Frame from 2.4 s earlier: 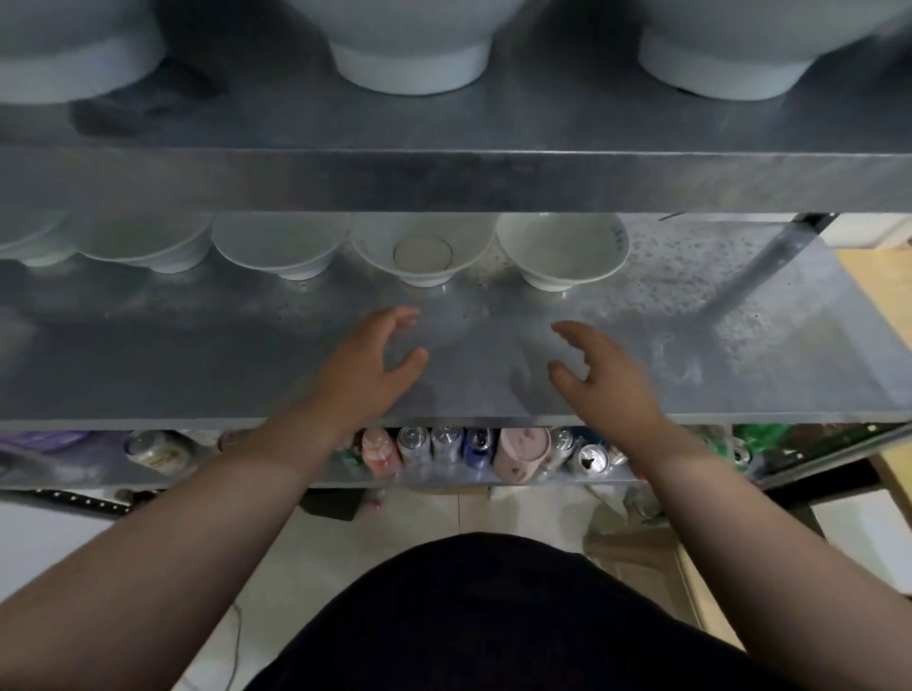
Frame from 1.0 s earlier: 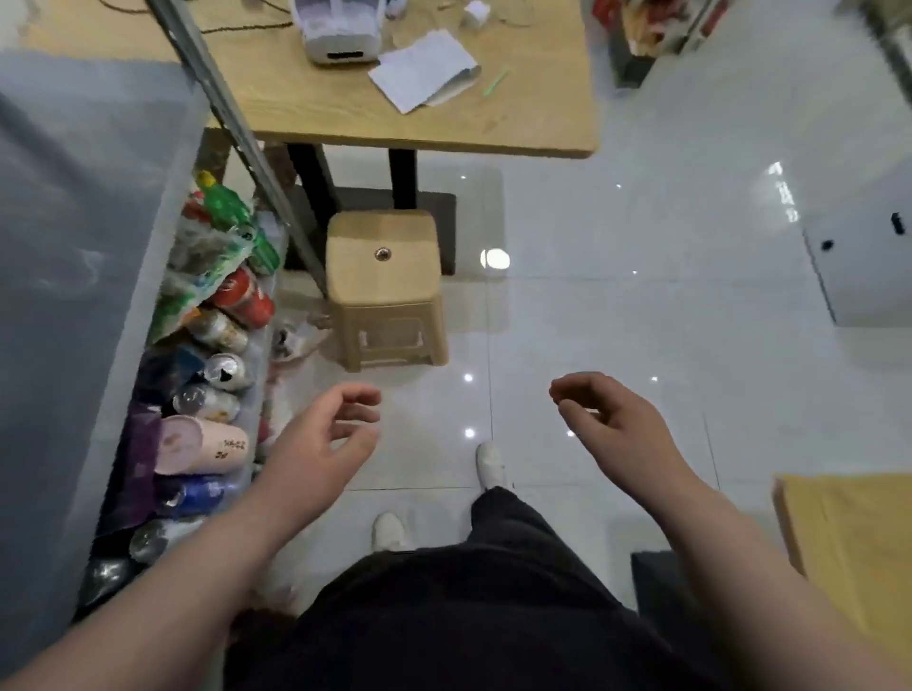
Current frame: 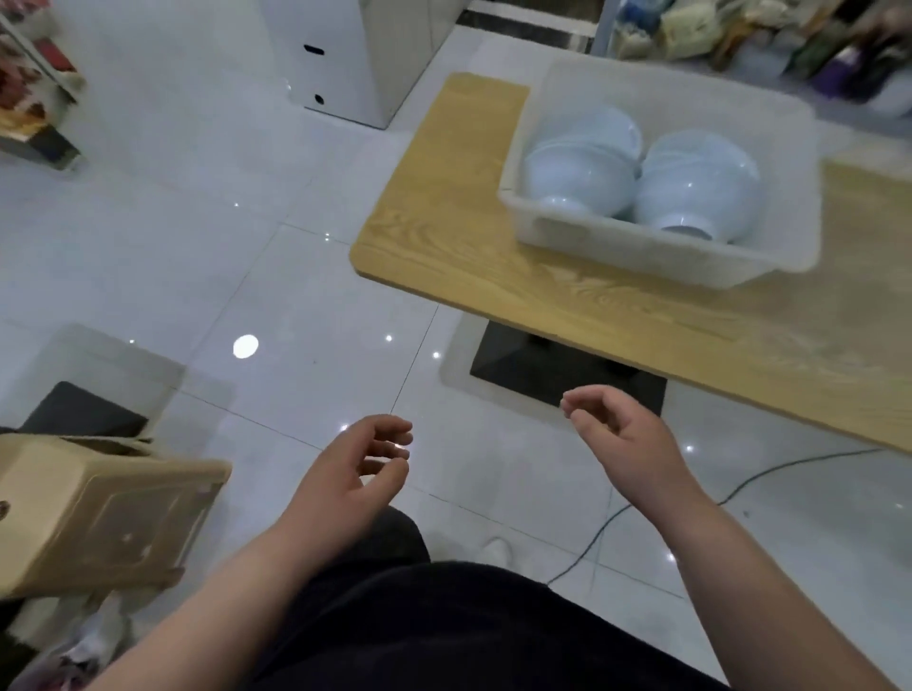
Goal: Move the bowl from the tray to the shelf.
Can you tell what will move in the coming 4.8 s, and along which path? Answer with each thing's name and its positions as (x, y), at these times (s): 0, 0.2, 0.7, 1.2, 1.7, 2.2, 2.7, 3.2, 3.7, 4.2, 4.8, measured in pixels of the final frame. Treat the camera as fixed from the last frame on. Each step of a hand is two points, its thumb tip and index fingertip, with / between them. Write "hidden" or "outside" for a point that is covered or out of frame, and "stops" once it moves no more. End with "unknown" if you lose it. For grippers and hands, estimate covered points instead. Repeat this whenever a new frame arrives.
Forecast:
white ceramic bowl: (591, 135) (591, 135) (591, 135) (591, 135) (591, 140) (600, 136) (615, 57) (434, 122) (66, 567) outside outside
white ceramic bowl: (701, 151) (701, 151) (701, 151) (701, 151) (702, 171) (711, 156) (738, 96) (562, 90) (203, 344) outside outside
left hand: (398, 461)/(412, 429) (434, 391)/(450, 368) (554, 200)/(570, 185) (607, 114)/(617, 103) (542, 147)/(564, 149) (564, 140)/(569, 152) (578, 72)/(595, 80) (405, 198)/(426, 184) (141, 679)/(149, 630) outside outside
right hand: (575, 411)/(563, 398) (610, 378)/(601, 366) (658, 277)/(652, 264) (775, 142)/(757, 133) (744, 203)/(719, 199) (739, 191)/(728, 196) (766, 138)/(759, 141) (618, 124)/(599, 123) (290, 318)/(269, 334) (123, 639)/outside outside

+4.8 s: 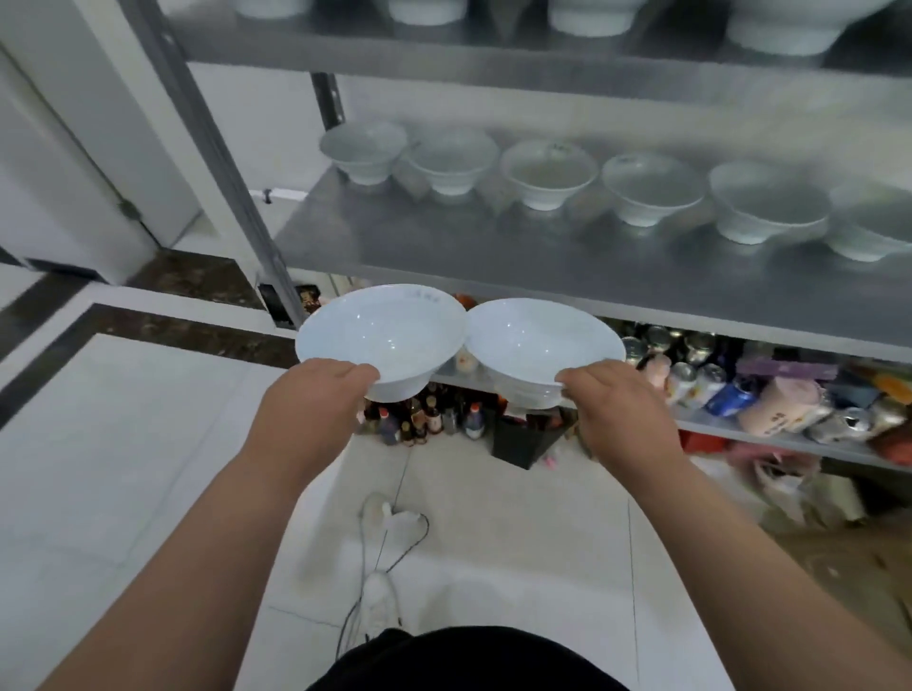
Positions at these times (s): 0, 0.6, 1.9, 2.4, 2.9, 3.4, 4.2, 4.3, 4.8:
white ceramic bowl: (382, 338) (288, 228) (327, 188) (322, 184) (373, 219) (373, 219) hidden hidden hidden
white ceramic bowl: (543, 348) (420, 246) (420, 191) (412, 186) (401, 181) hidden hidden hidden hidden
left hand: (330, 407)/(360, 394) (263, 281)/(277, 275) (308, 236)/(326, 224) (318, 225)/(325, 209) (339, 340)/(354, 317) (547, 409)/(567, 399) (830, 644)/(875, 683) outside outside
right hand: (594, 409)/(570, 383) (465, 308)/(446, 287) (437, 254)/(422, 240) (411, 238)/(416, 228) (449, 364)/(442, 350) (655, 541)/(650, 530) outside outside outside

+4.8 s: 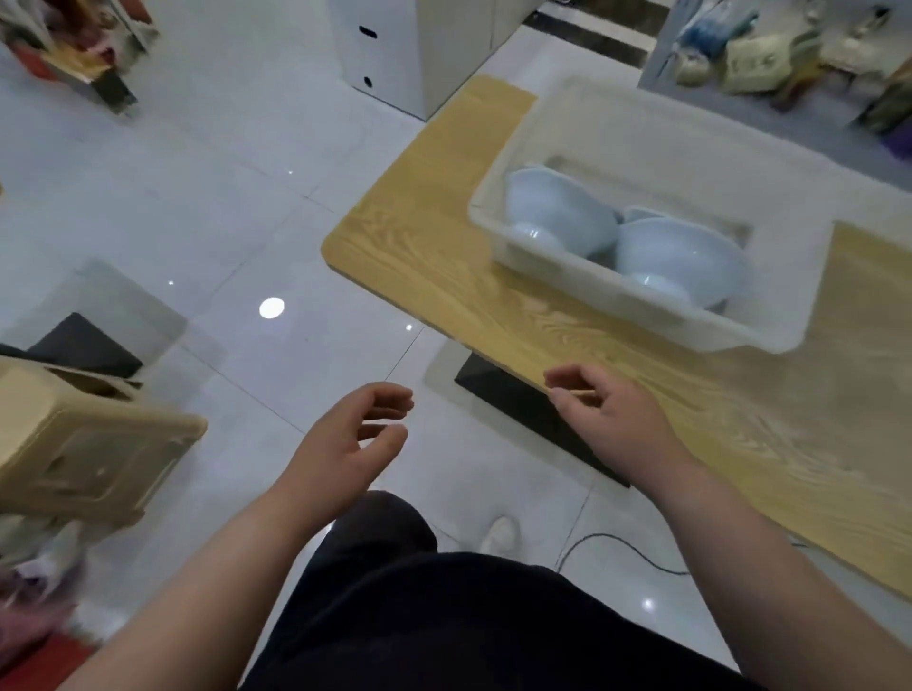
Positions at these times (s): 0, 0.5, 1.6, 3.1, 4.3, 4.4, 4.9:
white ceramic bowl: (567, 181) (567, 181) (599, 189) (74, 547) outside outside outside
white ceramic bowl: (658, 217) (658, 217) (691, 193) (229, 360) outside outside outside
left hand: (398, 428)/(413, 397) (480, 250)/(501, 231) (564, 191)/(570, 199) (150, 632)/(157, 603) outside outside outside
right hand: (553, 390)/(542, 378) (592, 324)/(585, 308) (683, 234)/(688, 234) (345, 359)/(313, 372) outside outside outside

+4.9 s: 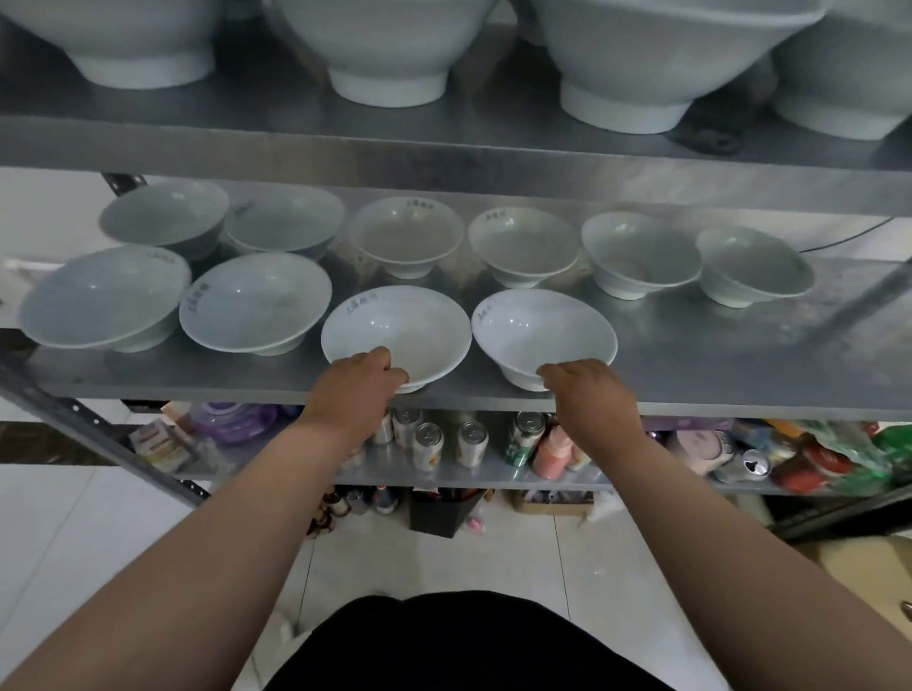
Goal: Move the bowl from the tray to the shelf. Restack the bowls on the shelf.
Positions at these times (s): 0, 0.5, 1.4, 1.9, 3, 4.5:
white ceramic bowl: (396, 336) (397, 317) (397, 319) (398, 314) (440, 335) (440, 335)
white ceramic bowl: (544, 335) (538, 317) stops
left hand: (369, 395)/(392, 380) (369, 376)/(400, 356) (378, 382)/(388, 371) (415, 366)/(395, 366) (540, 609)/(580, 605) unknown
right hand: (580, 413)/(555, 390) (560, 380)/(535, 362) (560, 390)/(537, 373) (530, 368)/(534, 372) outside unknown

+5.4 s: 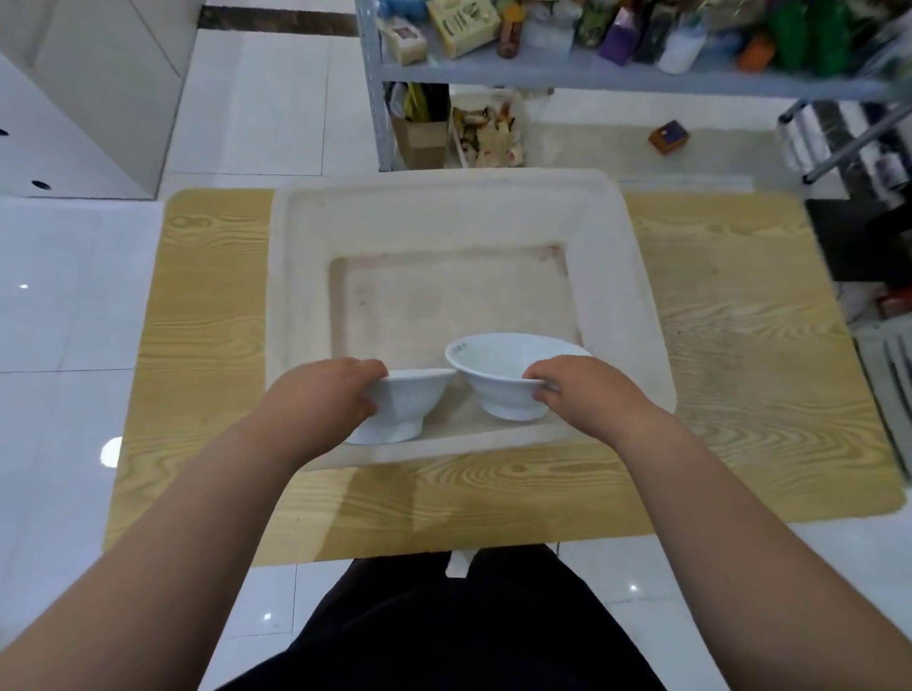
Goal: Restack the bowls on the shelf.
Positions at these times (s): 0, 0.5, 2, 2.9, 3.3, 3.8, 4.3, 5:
white ceramic bowl: (399, 399) (349, 397) hidden hidden hidden hidden hidden hidden
white ceramic bowl: (513, 372) (536, 335) hidden hidden hidden hidden hidden hidden
left hand: (368, 395)/(378, 382) (341, 450)/(345, 439) unknown
right hand: (539, 387)/(530, 392) (551, 364)/(543, 371) outside unknown

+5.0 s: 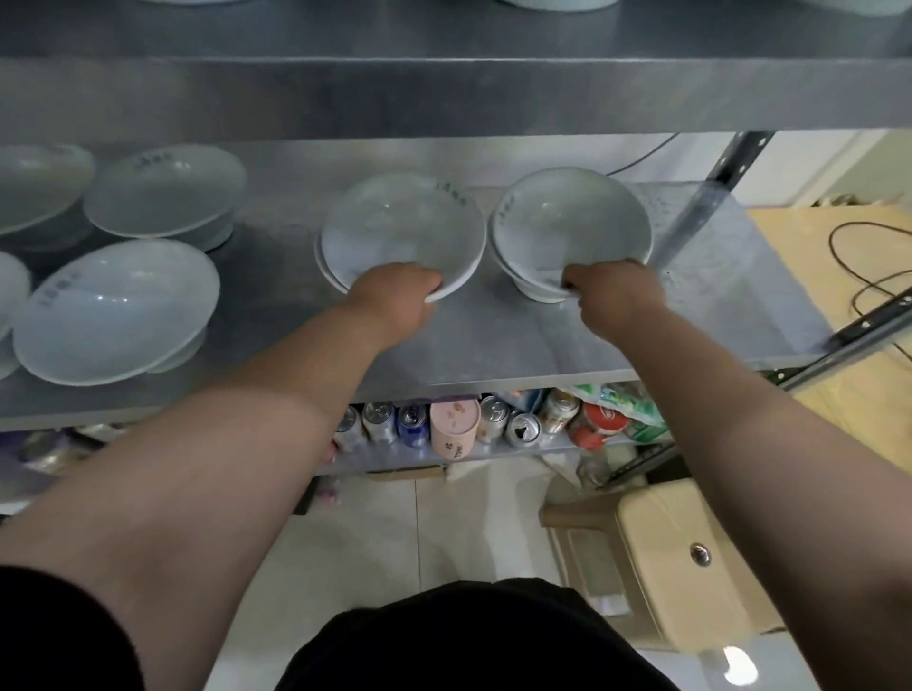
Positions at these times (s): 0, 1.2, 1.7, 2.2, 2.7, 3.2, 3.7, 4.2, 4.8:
white ceramic bowl: (11, 306) (11, 306) (11, 306) (11, 306) outside (158, 225) (409, 206) (416, 231) (419, 228)
white ceramic bowl: (117, 311) (117, 311) (117, 311) (117, 311) (128, 320) (341, 231) (612, 204) (604, 223) (604, 222)
white ceramic bowl: (403, 232) (422, 243) (449, 264) stops
white ceramic bowl: (573, 225) (600, 233) (565, 252) stops
white ceramic bowl: (333, 271) (489, 289) (465, 290) stops
white ceramic bowl: (536, 288) (556, 290) (565, 292) stops
left hand: (430, 300)/(423, 297) (469, 297)/(444, 294) (133, 328)/(141, 308) outside outside (88, 317)/(132, 278) (383, 265)/(415, 237) (417, 286)/(436, 269) (445, 290)/(440, 280)
right hand: (592, 293)/(570, 283) (577, 303)/(587, 284) (283, 332)/(282, 309) (77, 400)/(99, 367) (187, 387)/(145, 368) (394, 306)/(360, 291) (630, 270)/(611, 250) (622, 286)/(600, 271) (591, 280)/(601, 283)

